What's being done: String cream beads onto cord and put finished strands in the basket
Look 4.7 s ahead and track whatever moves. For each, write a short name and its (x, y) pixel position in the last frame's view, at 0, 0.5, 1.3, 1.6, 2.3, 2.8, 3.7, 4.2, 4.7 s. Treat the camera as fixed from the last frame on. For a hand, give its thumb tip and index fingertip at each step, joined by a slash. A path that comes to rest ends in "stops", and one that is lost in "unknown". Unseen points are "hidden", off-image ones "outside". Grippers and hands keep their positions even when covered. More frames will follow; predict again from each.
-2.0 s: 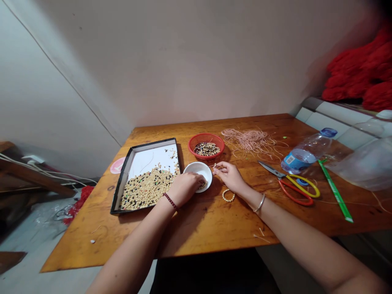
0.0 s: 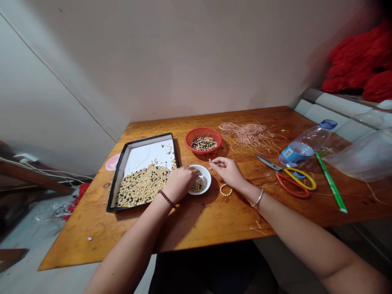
cord with needle and cream beads: (210, 162) (210, 161) (209, 162) (209, 161) (203, 166) (205, 177) (206, 174) (206, 179) (207, 179)
left hand: (199, 177)/(197, 178) (201, 180)/(196, 181) (197, 178)/(193, 181) (196, 175)/(195, 175) (183, 170)/(183, 170) (192, 175)/(189, 175) (193, 174)/(193, 173) stops
right hand: (209, 164)/(210, 165) (209, 164)/(210, 165) (209, 165)/(209, 166) (209, 165)/(209, 166) (206, 170)/(207, 172) (211, 183)/(209, 183) (211, 178)/(210, 180) (211, 182)/(211, 185) (211, 183)/(211, 186)

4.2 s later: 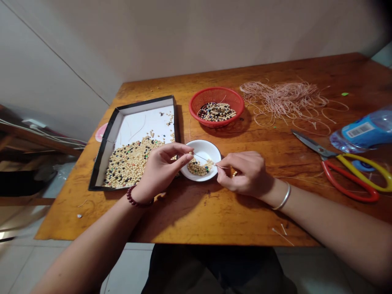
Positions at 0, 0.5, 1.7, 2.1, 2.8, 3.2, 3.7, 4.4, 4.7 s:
cord with needle and cream beads: (213, 163) (213, 164) (207, 160) (206, 161) (210, 151) (210, 154) (210, 153) (213, 147) (213, 148)
left hand: (195, 156)/(192, 152) (195, 157)/(192, 153) (192, 156)/(191, 156) (193, 160)/(192, 161) (198, 167)/(197, 162) (204, 178)/(206, 165) (206, 178)/(204, 168) (207, 167)/(198, 169) (206, 166)/(200, 166)
right hand: (220, 169)/(219, 173) (220, 170)/(219, 173) (213, 167)/(211, 158) (213, 167)/(209, 162) (218, 156)/(211, 154) (217, 158)/(210, 156) (217, 157)/(210, 154) (218, 149)/(214, 151) (218, 149)/(214, 151)

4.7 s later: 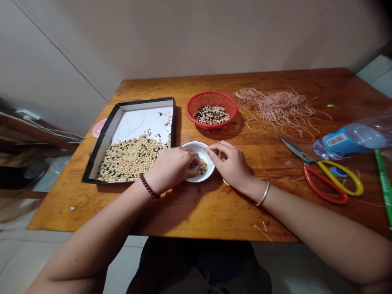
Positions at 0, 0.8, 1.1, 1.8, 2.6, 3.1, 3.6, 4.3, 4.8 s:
cord with needle and cream beads: (205, 149) (216, 166) (217, 167) (215, 166) (217, 166) (205, 155) stops
left hand: (198, 165)/(192, 166) (200, 158)/(197, 155) (200, 158)/(198, 155) (200, 159)/(198, 156) (200, 158)/(197, 156) (196, 150)/(192, 141) (195, 145)/(189, 137) (193, 142)/(188, 138) (195, 145)/(190, 141)
right hand: (209, 151)/(206, 152) (214, 164)/(218, 172) (214, 165)/(218, 173) (214, 165)/(219, 174) (215, 165)/(220, 174) (209, 157)/(209, 161) stops

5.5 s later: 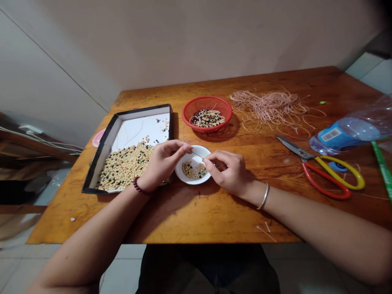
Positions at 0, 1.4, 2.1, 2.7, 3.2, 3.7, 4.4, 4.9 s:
left hand: (191, 148)/(191, 152) (198, 158)/(194, 153) (197, 159)/(194, 156) (200, 172)/(197, 165) (199, 170)/(200, 161) (197, 177)/(189, 165) (197, 173)/(195, 173) (195, 167)/(194, 167)

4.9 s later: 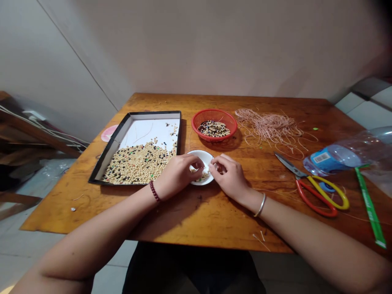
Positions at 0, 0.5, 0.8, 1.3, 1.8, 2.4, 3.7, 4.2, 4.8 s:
left hand: (201, 171)/(201, 171) (205, 162)/(194, 160) (205, 158)/(193, 156) (206, 158)/(193, 158) (205, 157)/(194, 157) (206, 158)/(195, 158) (207, 157)/(199, 154) (206, 157)/(201, 156) (208, 163)/(206, 164)

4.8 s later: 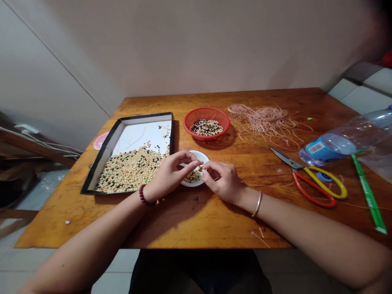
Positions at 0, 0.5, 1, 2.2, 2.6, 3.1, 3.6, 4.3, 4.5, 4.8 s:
cord with needle and cream beads: (201, 167) (200, 165) (205, 161) (201, 166) (202, 166) (203, 166) (204, 169) stops
left hand: (200, 165)/(198, 165) (199, 164)/(198, 165) (200, 176)/(199, 164) (195, 173)/(194, 172) (196, 165)/(195, 166) (198, 164)/(197, 163) (195, 163)/(196, 161) stops
right hand: (203, 172)/(202, 175) (203, 168)/(201, 171) (207, 163)/(207, 167) (203, 167)/(203, 171) (203, 168)/(204, 172) (205, 168)/(207, 173) (204, 170)/(206, 174) stops

